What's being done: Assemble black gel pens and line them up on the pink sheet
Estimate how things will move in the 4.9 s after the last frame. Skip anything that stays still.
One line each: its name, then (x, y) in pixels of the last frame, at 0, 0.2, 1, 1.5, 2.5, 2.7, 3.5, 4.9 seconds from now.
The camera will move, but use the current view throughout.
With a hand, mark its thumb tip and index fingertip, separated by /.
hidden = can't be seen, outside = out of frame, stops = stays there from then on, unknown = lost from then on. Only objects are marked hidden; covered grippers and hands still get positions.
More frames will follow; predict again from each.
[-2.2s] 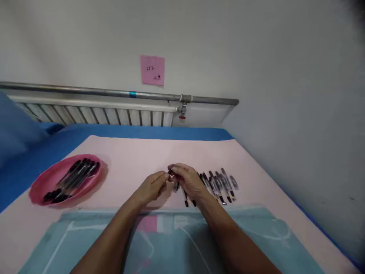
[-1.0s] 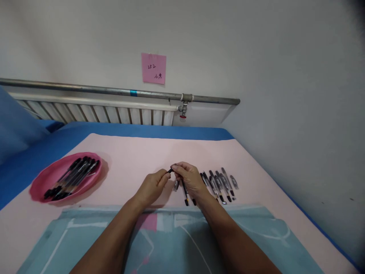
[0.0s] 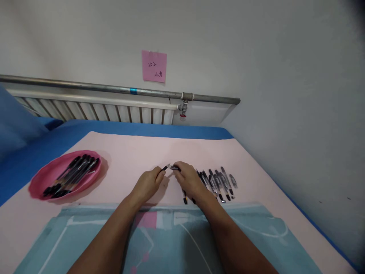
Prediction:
clear pen cap with black clip: (175, 167) (178, 164) (172, 170) (170, 173) (169, 175) (169, 175) hidden hidden
left hand: (164, 171)/(164, 176) (165, 173)/(165, 178) (169, 178)/(167, 181) (169, 176)/(168, 178) (168, 176)/(167, 182) (167, 176)/(167, 182) (166, 177)/(166, 181) (106, 154)/(107, 154)
right hand: (175, 170)/(171, 168) (180, 166)/(176, 162) (177, 166)/(176, 160) (170, 169)/(170, 169) (169, 170)/(169, 171) (169, 170)/(169, 172) (168, 171)/(168, 173) (189, 162)/(185, 161)

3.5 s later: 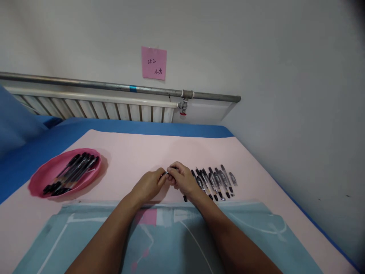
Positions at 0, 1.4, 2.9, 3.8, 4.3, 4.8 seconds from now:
clear pen barrel with black grip: (185, 196) (185, 196) (161, 167) (168, 169) stops
left hand: (167, 175)/(166, 179) (106, 152)/(107, 152) (159, 171)/(159, 169) (171, 169)/(175, 167) stops
right hand: (168, 168)/(168, 170) (189, 159)/(186, 159) (173, 182)/(169, 178) (198, 153)/(199, 154) stops

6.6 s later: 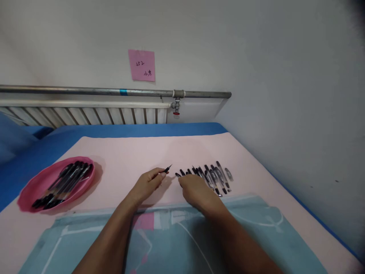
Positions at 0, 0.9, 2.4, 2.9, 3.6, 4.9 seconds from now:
thin black ink refill: (169, 167) (164, 160) hidden hidden hidden hidden
small metal pen tip cone: hidden (166, 173) (172, 168) (172, 166) stops
left hand: (166, 173)/(169, 174) (164, 172)/(162, 177) (169, 173)/(169, 179) (168, 173)/(169, 178) (166, 170)/(167, 178) (167, 172)/(171, 178)
right hand: (187, 185)/(182, 188) (168, 172)/(166, 173) (173, 164)/(172, 162) (174, 163)/(174, 161) (171, 164)/(172, 163) (174, 161)/(172, 160)

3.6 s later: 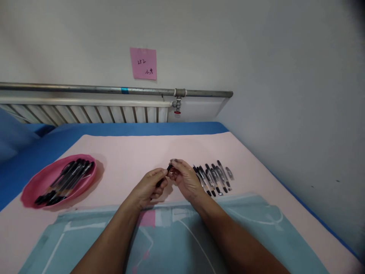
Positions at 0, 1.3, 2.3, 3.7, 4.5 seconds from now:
left hand: (168, 169)/(168, 176) (168, 170)/(172, 177) (168, 175)/(174, 184) (169, 170)/(172, 179) (169, 170)/(172, 179)

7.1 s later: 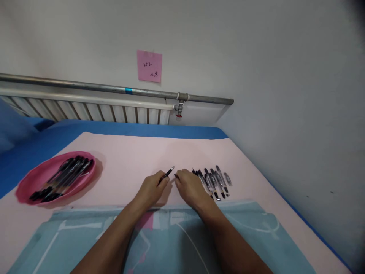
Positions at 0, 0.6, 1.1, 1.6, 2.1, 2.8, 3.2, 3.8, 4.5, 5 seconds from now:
clear pen barrel with black grip: (164, 177) (164, 177) (165, 178) (163, 179) (166, 178) (110, 158) hidden hidden hidden hidden
clear pen cap with black clip: (176, 176) (177, 173) (183, 162) (170, 172) (172, 173) (116, 152) hidden hidden hidden hidden
clear pen barrel with black grip: hidden hidden (188, 187) (188, 187) (188, 187) (188, 187) (188, 187) (183, 179) (169, 179) (162, 176)
left hand: (168, 178)/(168, 182) (168, 179)/(168, 184) (168, 180)/(168, 185) (169, 179)/(168, 181) (168, 178)/(169, 179) (111, 163)/(113, 162) unknown
right hand: (179, 178)/(177, 178) (178, 175)/(176, 174) (187, 160)/(189, 158) (174, 168)/(174, 167) (173, 169)/(173, 171) (168, 170)/(167, 168) (190, 160)/(188, 159) (188, 181)/(184, 180) (176, 176)/(172, 175) (180, 183)/(176, 180)

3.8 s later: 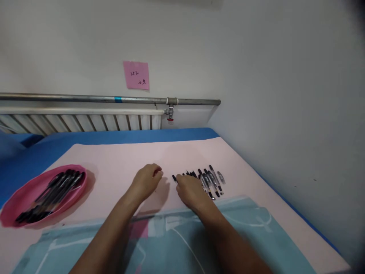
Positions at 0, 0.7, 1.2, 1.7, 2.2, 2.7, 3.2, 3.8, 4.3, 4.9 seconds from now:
clear pen barrel with black grip: (176, 182) (161, 183) (154, 182) (160, 178) (157, 184) (160, 180) (160, 181) (162, 183) (160, 181) (159, 180)
thin black ink refill: hidden hidden (170, 185) (186, 163) (185, 163) (185, 163) (187, 162) (184, 164) (171, 170) (166, 172)
left hand: (160, 171)/(161, 171) (163, 174)/(164, 181) (161, 175)/(163, 178) (165, 176)/(169, 174) (162, 174)/(168, 178) (164, 176)/(168, 181) (166, 177)/(169, 182) (167, 180)/(169, 186) (165, 178)/(167, 184) (163, 178)/(165, 182)
right hand: (181, 183)/(178, 183) (169, 180)/(165, 179) (174, 186)/(170, 184) (190, 160)/(190, 161) (187, 160)/(188, 162) (188, 159)/(190, 162) (189, 159)/(191, 161) (186, 161)/(187, 162) (173, 171)/(171, 174) (190, 189)/(187, 194)

